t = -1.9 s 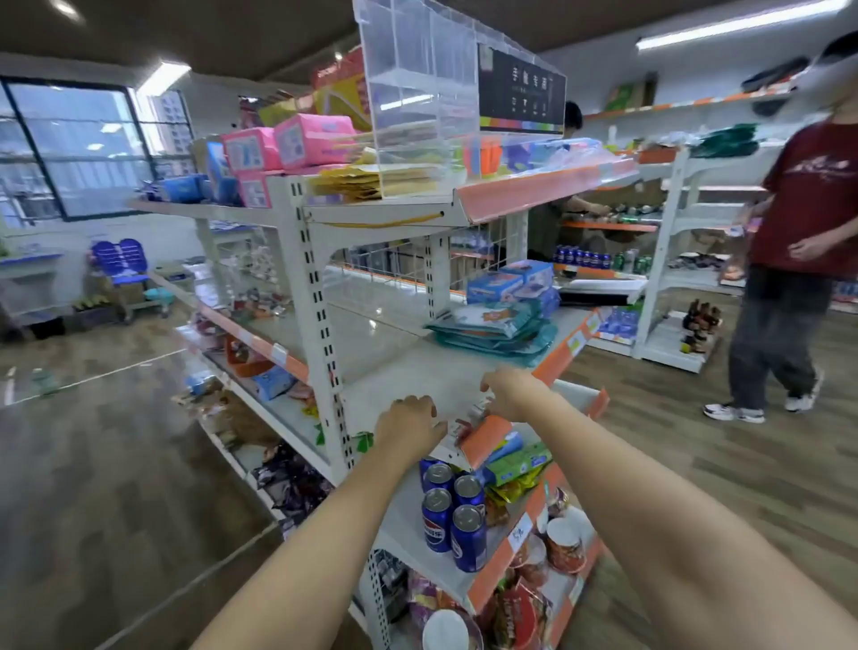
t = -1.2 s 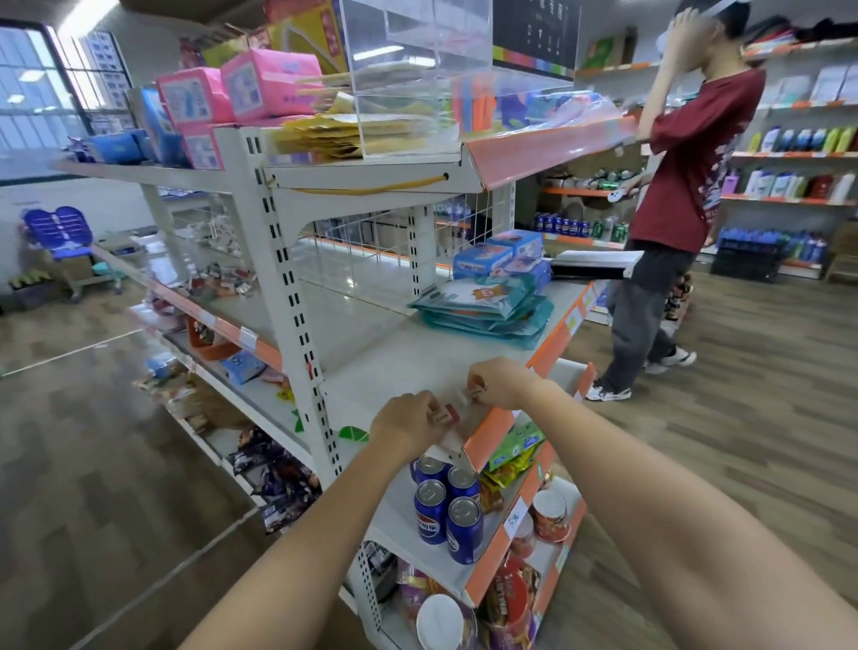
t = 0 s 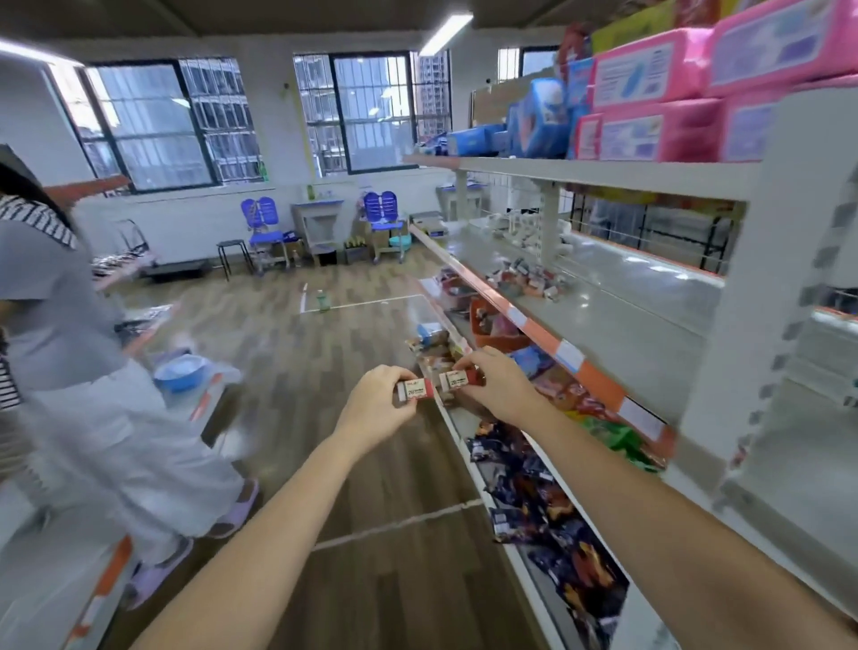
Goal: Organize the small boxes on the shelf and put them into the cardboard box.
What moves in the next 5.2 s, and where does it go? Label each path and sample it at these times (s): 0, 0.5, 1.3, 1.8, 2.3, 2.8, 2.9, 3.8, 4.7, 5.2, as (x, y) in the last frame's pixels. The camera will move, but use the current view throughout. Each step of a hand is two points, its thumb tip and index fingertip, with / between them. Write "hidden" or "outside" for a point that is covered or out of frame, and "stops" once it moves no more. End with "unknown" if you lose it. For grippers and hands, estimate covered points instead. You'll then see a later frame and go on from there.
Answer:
small red-and-white eraser box: (414, 390) (383, 304) (352, 242) (361, 223) (372, 213) (391, 210) (396, 210) (418, 210) stops
small red-and-white eraser box: (459, 379) (417, 302) (375, 240) (378, 225) (385, 215) (402, 211) (406, 211) (419, 216) (418, 223) (417, 224)
left hand: (412, 401)/(416, 382) (384, 313)/(384, 301) (350, 248)/(352, 241) (361, 227)/(363, 223) (371, 217)/(373, 213) (391, 215)/(394, 211) (396, 215)/(399, 211) (418, 215)/(422, 212) stops
right hand: (457, 385)/(455, 369) (416, 307)/(414, 296) (374, 244)/(376, 238) (377, 229)/(377, 223) (383, 217)/(386, 213) (400, 212)/(404, 210) (405, 212)/(408, 210) (417, 216)/(420, 215) (417, 221)/(420, 222) (418, 222)/(420, 223)

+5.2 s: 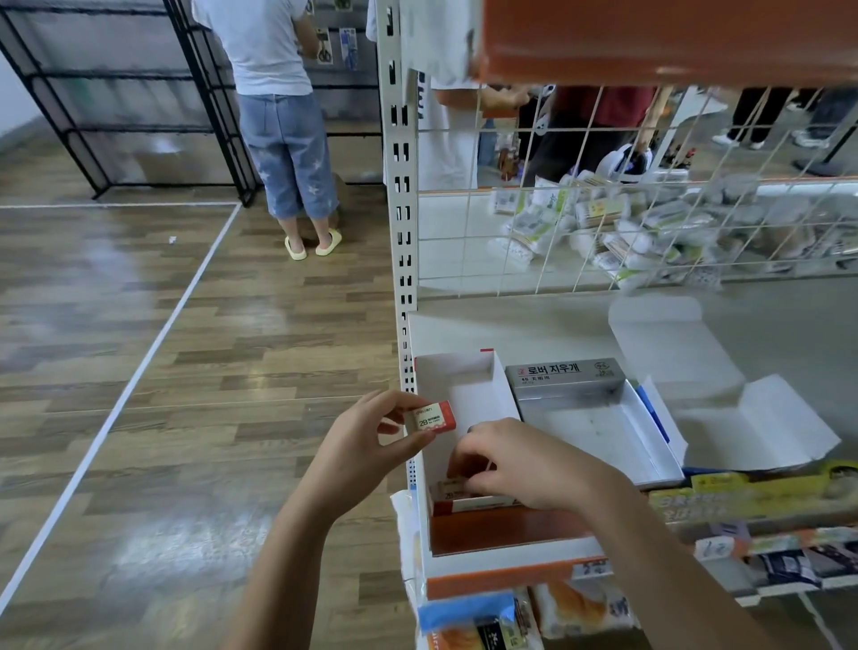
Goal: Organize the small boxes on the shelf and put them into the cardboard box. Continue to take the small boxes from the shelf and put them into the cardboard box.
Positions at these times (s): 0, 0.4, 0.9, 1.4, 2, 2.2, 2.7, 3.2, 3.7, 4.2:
small red-and-white eraser box: (432, 418) (439, 424) (493, 461) (499, 473) (511, 482) stops
left hand: (435, 433)/(434, 405) (442, 441)/(442, 407) (513, 467)/(505, 437) (521, 473)/(511, 460) (516, 450)/(518, 434) (573, 390)/(571, 372) outside outside outside outside
right hand: (455, 476)/(442, 472) (471, 452)/(458, 438) (515, 435)/(527, 426) (519, 435)/(527, 431) (524, 435)/(525, 418) (575, 406)/(572, 378) outside outside outside outside

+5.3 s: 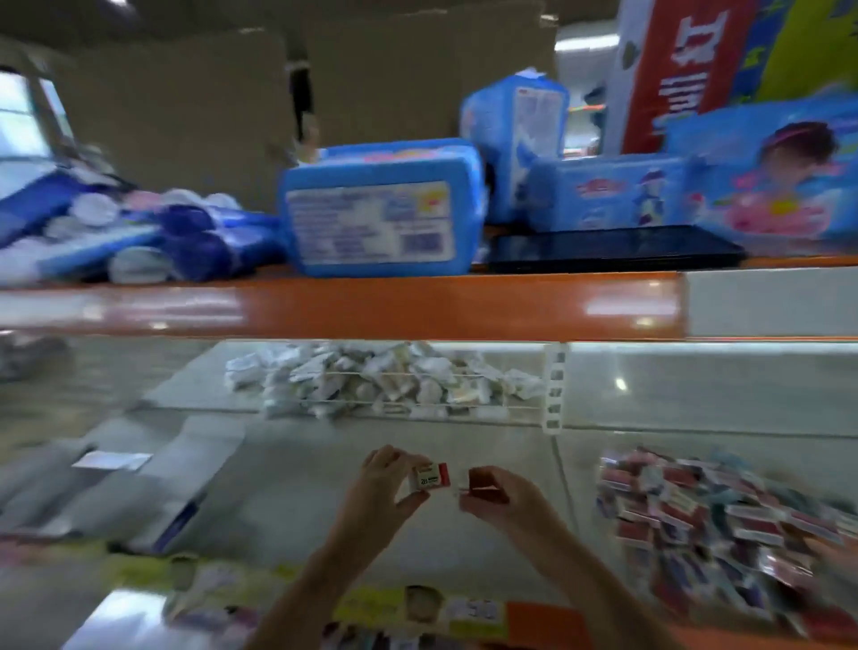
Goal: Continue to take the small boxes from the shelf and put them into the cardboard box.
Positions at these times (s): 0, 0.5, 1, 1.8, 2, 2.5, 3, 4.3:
small red-and-white eraser box: (430, 476) (106, 530) outside outside outside outside outside (27, 501)
small red-and-white eraser box: (472, 481) (142, 524) outside outside outside outside outside hidden
left hand: (426, 488)/(427, 457) (96, 556)/(101, 518) outside outside outside outside outside (18, 495)/(47, 487)
right hand: (455, 502)/(458, 486) (159, 515)/(147, 542) (1, 497)/(0, 506) outside outside outside/(5, 498) outside/(10, 496) (50, 480)/(51, 496)

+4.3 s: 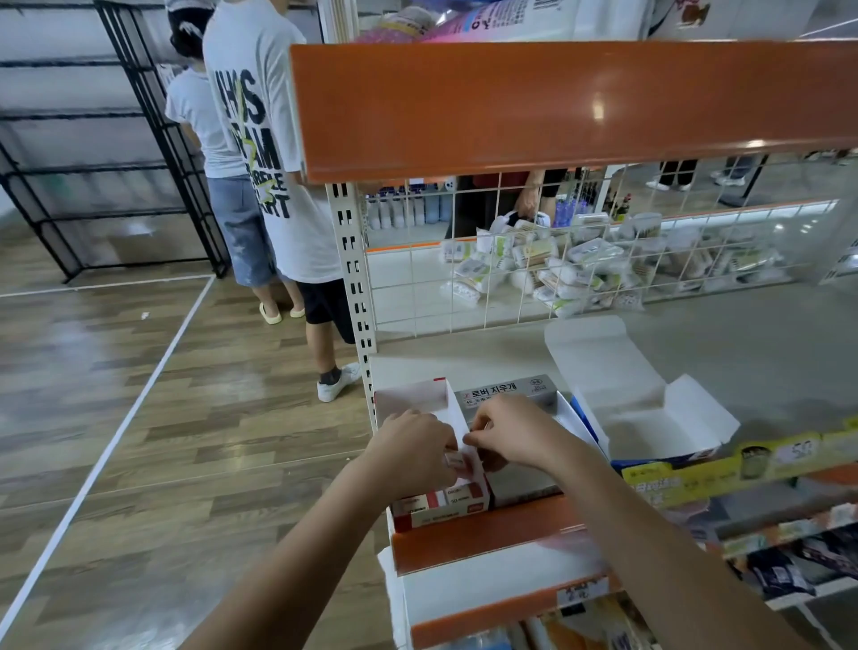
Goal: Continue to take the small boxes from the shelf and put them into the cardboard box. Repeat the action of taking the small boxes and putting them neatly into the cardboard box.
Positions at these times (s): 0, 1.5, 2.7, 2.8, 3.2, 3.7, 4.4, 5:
left hand: (452, 458)/(450, 444) (458, 463)/(454, 458) outside outside outside outside outside outside
right hand: (464, 432)/(477, 449) (465, 432)/(484, 439) outside outside outside outside outside outside

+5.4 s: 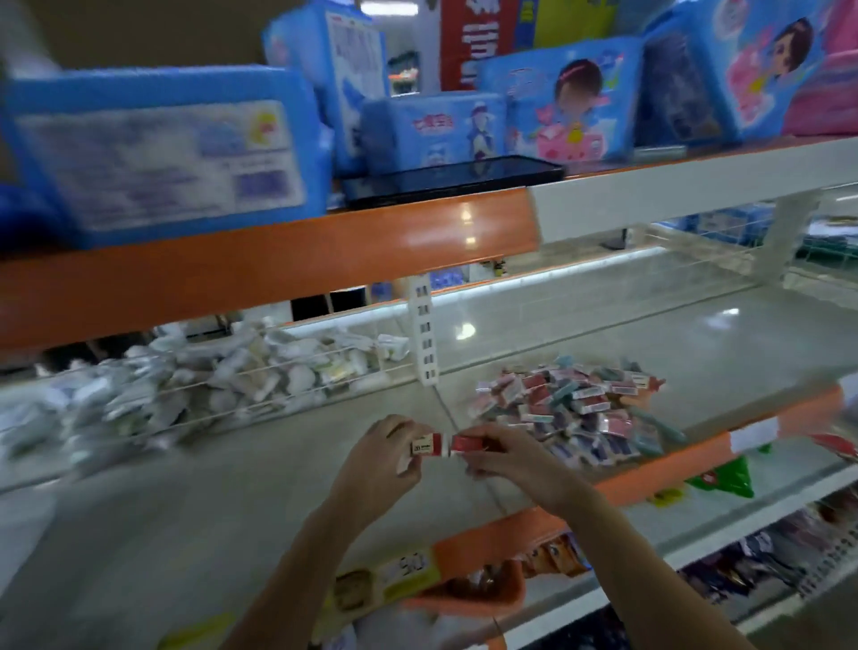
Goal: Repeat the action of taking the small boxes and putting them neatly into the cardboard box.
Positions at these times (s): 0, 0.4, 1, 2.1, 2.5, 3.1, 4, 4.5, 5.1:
small red-and-white eraser box: (426, 445) (90, 579) outside outside outside outside outside outside outside
small red-and-white eraser box: (466, 445) (160, 562) outside outside outside stops
left hand: (416, 455)/(431, 424) (90, 593)/(115, 541) outside outside outside outside outside outside outside
right hand: (462, 457)/(453, 443) (168, 540)/(162, 572) outside outside outside outside outside outside outside

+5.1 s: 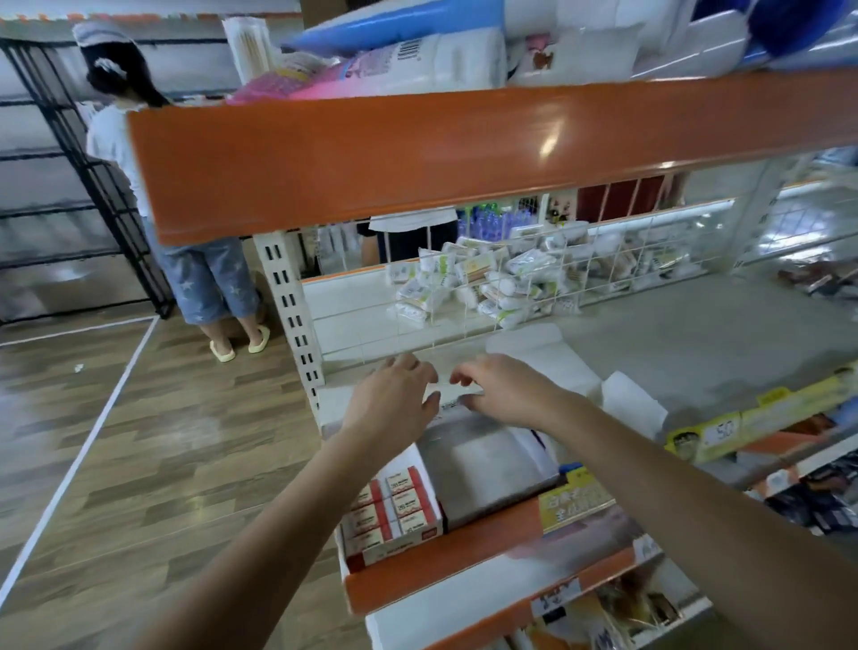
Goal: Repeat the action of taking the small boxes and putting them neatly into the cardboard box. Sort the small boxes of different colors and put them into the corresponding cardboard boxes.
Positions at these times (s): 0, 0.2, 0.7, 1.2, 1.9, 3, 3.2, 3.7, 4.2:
small red-and-white eraser box: hidden hidden hidden hidden (841, 266) (775, 290) (747, 334) (593, 431) (362, 457)
small red-and-white eraser box: hidden hidden hidden hidden outside (794, 279) (757, 310) (610, 394) (415, 419)
left hand: (440, 384)/(440, 364) (520, 372)/(516, 352) (805, 360)/(782, 344) outside (852, 265)/(836, 258) (768, 286)/(769, 280) (737, 324)/(739, 322) (591, 421)/(573, 422) (361, 456)/(344, 454)
right hand: (456, 395)/(448, 374) (541, 371)/(531, 346) (822, 363)/(809, 336) outside outside (808, 280)/(784, 277) (771, 304)/(750, 314) (611, 372)/(622, 399) (418, 401)/(427, 423)

